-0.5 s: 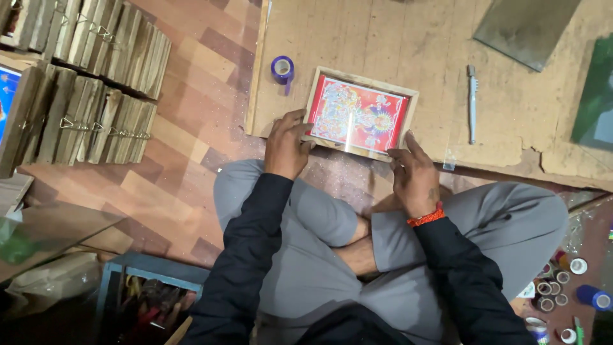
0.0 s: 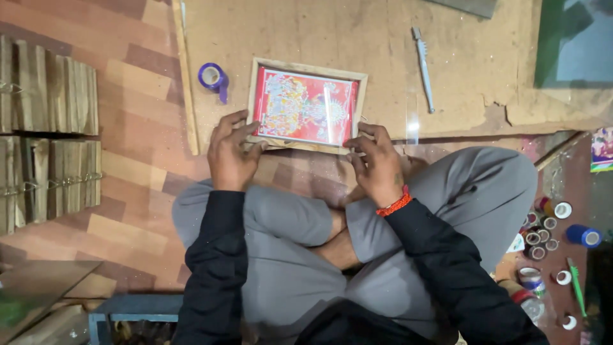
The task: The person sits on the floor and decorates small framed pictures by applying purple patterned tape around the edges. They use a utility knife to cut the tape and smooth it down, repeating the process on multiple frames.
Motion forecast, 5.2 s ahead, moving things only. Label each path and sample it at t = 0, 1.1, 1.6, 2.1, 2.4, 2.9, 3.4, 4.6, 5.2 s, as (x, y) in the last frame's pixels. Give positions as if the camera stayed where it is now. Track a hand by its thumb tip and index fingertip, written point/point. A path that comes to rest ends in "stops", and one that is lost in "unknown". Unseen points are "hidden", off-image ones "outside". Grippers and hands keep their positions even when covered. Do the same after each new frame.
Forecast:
wooden framed red picture: (306, 106) (310, 100) (310, 100) (310, 100) (310, 100) (310, 100) (310, 100) (310, 105) (315, 120)
purple patterned tape roll: (212, 77) (327, 176) (358, 184) (364, 173) (364, 174) (368, 171) hidden (351, 163) (354, 167)
left hand: (264, 147)/(256, 123) (327, 193)/(320, 153) (268, 155)/(265, 157) (244, 123)/(239, 130) (245, 123)/(239, 131) (244, 124)/(237, 133) (245, 122)/(237, 133) (266, 137)/(233, 98) (277, 165)/(268, 138)
right hand: (352, 155)/(349, 144) (340, 190)/(338, 177) (353, 204)/(355, 182) (369, 190)/(362, 168) (367, 190)/(359, 165) (371, 190)/(347, 161) (366, 185)/(349, 161) (355, 154)/(335, 132) (353, 162)/(341, 139)

